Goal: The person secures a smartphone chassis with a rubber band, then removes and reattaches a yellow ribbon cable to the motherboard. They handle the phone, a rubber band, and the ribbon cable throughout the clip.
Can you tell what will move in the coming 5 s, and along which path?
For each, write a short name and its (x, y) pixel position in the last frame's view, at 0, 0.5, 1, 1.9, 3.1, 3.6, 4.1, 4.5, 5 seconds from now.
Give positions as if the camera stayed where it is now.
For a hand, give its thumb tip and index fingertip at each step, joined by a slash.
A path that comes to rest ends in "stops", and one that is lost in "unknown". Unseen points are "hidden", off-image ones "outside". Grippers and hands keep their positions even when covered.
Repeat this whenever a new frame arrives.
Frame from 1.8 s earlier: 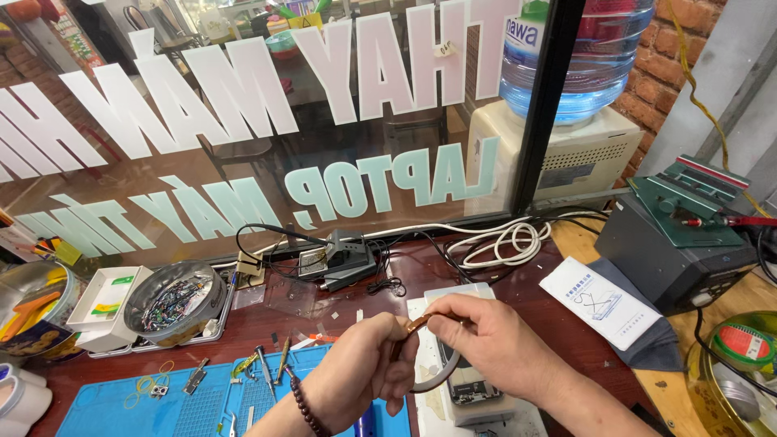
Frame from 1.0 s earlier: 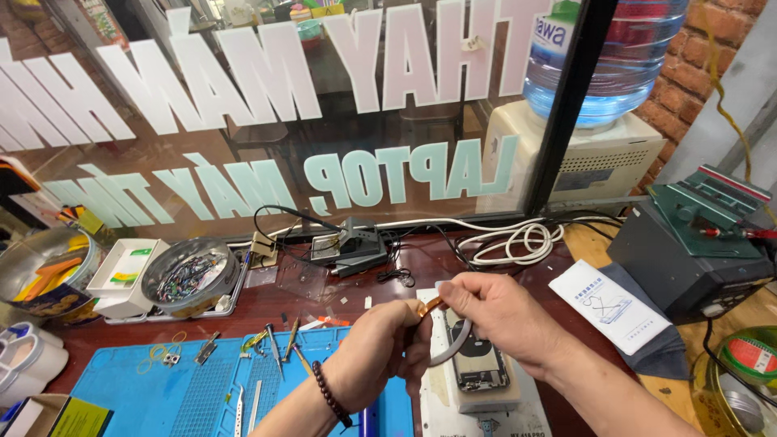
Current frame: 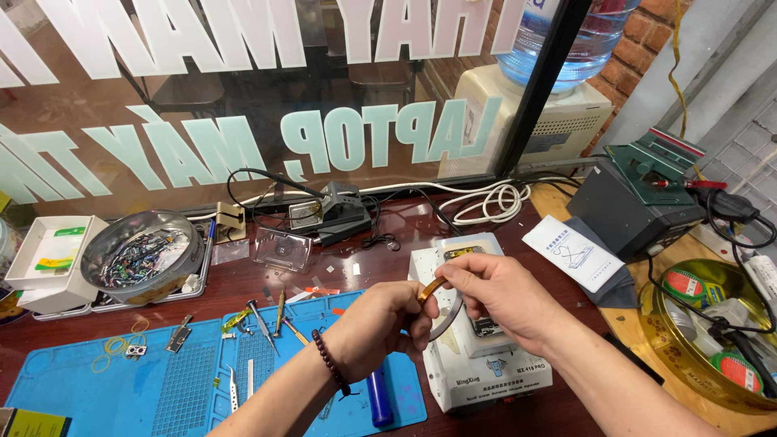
roll of amber tape: (438, 306) (429, 295) (411, 278) (420, 294) (396, 275) (410, 295) (410, 292) stops
left hand: (417, 298)/(432, 313) (406, 289)/(433, 302) (390, 266)/(408, 281) (398, 280)/(409, 301) (428, 287)/(427, 297) (441, 307)/(436, 320) (435, 268)/(433, 278) (437, 267)/(430, 275) (443, 264)/(432, 274)
right hand: (446, 273)/(435, 280) (439, 260)/(428, 268) (422, 241)/(412, 255) (433, 256)/(421, 268) (424, 277)/(418, 264) (436, 291)/(438, 290) (479, 249)/(480, 255) (482, 248)/(486, 253) (479, 252)/(487, 251)

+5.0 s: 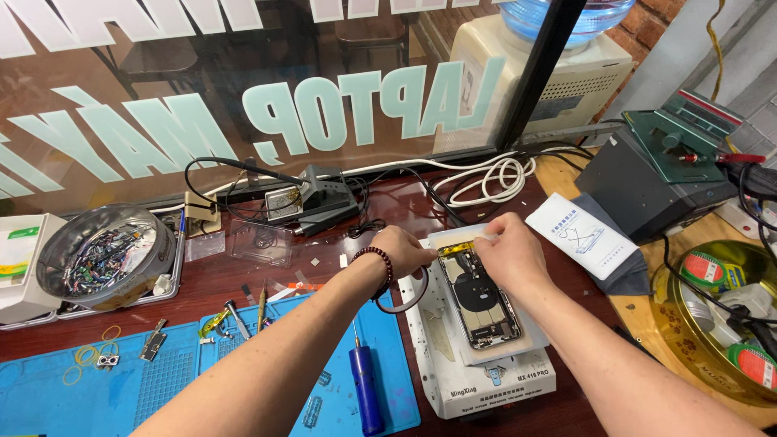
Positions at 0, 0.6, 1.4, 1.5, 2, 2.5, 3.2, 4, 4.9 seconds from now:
roll of amber tape: (402, 285) (408, 298) (394, 297) (394, 297) (396, 297) (404, 298) (407, 299) (388, 298) outside
dark razor blade: hidden hidden hidden hidden hidden (561, 315) (450, 257) (437, 258) (365, 298)
left hand: (437, 256)/(424, 267) (437, 266)/(431, 279) (438, 271)/(430, 286) (439, 270)/(430, 285) (447, 268)/(438, 281) (450, 268)/(443, 277) (436, 272)/(435, 277) (409, 274)/(409, 273) (314, 400)/(295, 425)
right hand: (480, 241)/(489, 239) (481, 250)/(480, 255) (511, 320)/(513, 317) (513, 321)/(514, 315) (549, 365)/(537, 332) (557, 321)/(562, 303) (449, 259)/(453, 258) (437, 262)/(442, 262) (365, 306)/(362, 305)

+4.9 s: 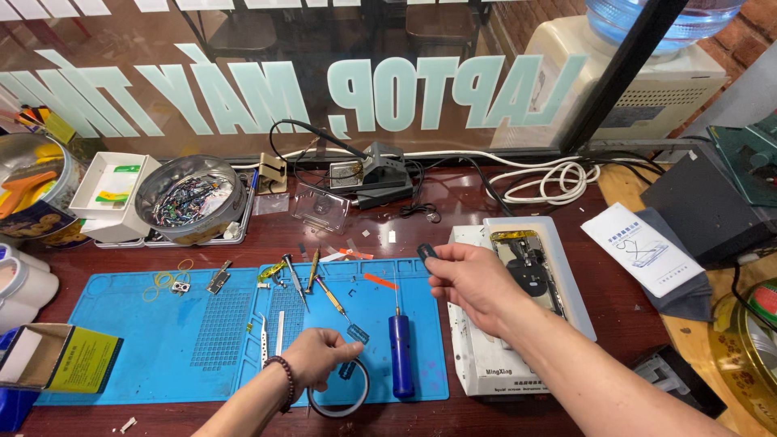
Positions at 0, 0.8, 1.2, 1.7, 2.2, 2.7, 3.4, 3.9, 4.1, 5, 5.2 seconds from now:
roll of amber tape: (339, 386) (360, 378) stops
open smartphone chassis: (529, 277) (529, 277) (537, 290) (550, 273) (431, 269) (195, 347) (191, 364) stops
dark razor blade: (426, 254) (586, 326) hidden hidden hidden hidden hidden hidden hidden hidden hidden
small phone camera module with flex cable: (180, 286) (180, 286) (180, 286) (180, 286) (180, 286) (180, 286) (180, 286) (177, 294) (178, 295) (337, 244) (347, 243)
left hand: (360, 345)/(341, 363) (499, 294)/(489, 302) (525, 297)/(510, 299) (541, 277)/(532, 273) (409, 276)/(418, 269) (171, 351)/(183, 344) (174, 339)/(162, 333) (178, 296)/(160, 289) (178, 295)/(163, 291) (305, 246)/(324, 250) (320, 246)/(338, 251)
right hand: (426, 260)/(422, 260) (583, 333)/(590, 331) (600, 277)/(598, 276) (578, 246)/(573, 241) (469, 236)/(458, 240) (304, 277)/(303, 279) (343, 289)/(344, 298) (361, 291)/(360, 299) (357, 293)/(357, 301) (335, 269)/(341, 243) (343, 262)/(341, 249)

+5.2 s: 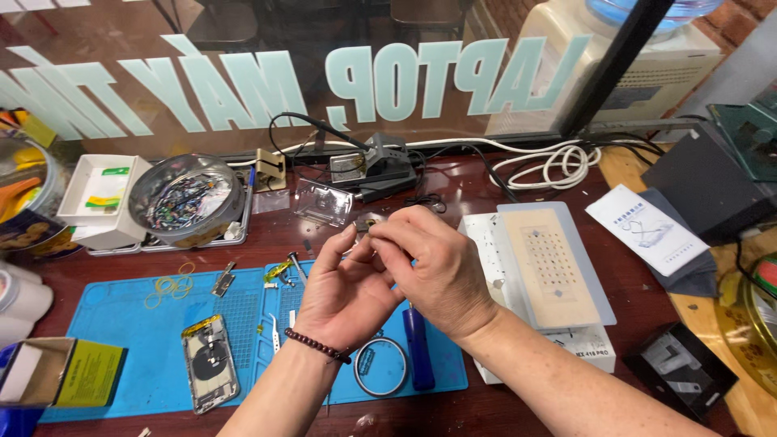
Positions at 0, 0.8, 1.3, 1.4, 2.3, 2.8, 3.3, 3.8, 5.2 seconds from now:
small phone camera module with flex cable: (368, 225) (383, 226) (438, 228) (444, 227) (404, 241) (371, 244) (373, 288) stops
left hand: (349, 226)/(369, 231) (366, 226)/(395, 229) (441, 226)/(466, 238) (454, 227)/(481, 235) (426, 238)/(418, 235) (374, 247)/(361, 238) (380, 292)/(377, 278) (390, 286)/(378, 268) (552, 226)/(550, 221)
right hand: (380, 241)/(377, 227) (397, 240)/(401, 222) (483, 241)/(482, 230) (492, 240)/(494, 230) (494, 241)/(488, 233) (426, 238)/(420, 234) (524, 235)/(513, 229) (521, 226)/(511, 221) (567, 214)/(559, 207)

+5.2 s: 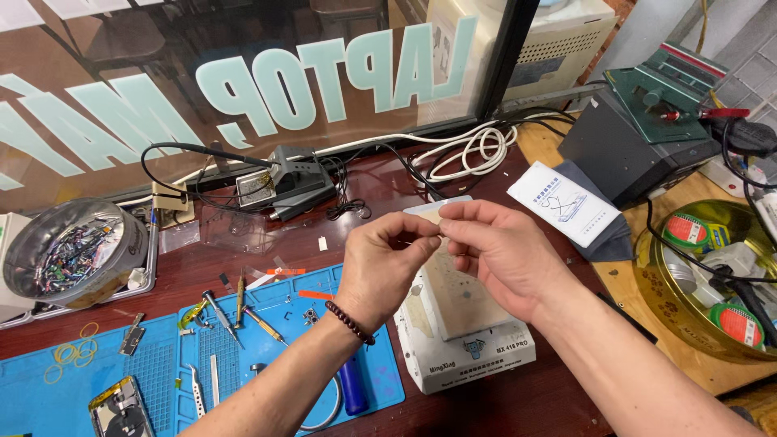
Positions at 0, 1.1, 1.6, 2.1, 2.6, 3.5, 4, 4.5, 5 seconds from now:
small metal camera bracket: (439, 232) (478, 267) (485, 262) (469, 265) (461, 264) (399, 296) (353, 319) hidden hidden
left hand: (437, 238)/(437, 231) (465, 270)/(460, 268) (464, 264)/(463, 258) (453, 262)/(442, 252) (428, 272)/(421, 258) (305, 283)/(308, 294) (148, 293)/(159, 311) outside outside
right hand: (448, 224)/(444, 215) (478, 268)/(470, 255) (486, 257)/(479, 247) (475, 258)/(452, 257) (458, 273)/(454, 257) (358, 246)/(360, 245) (140, 261)/(145, 284) outside outside

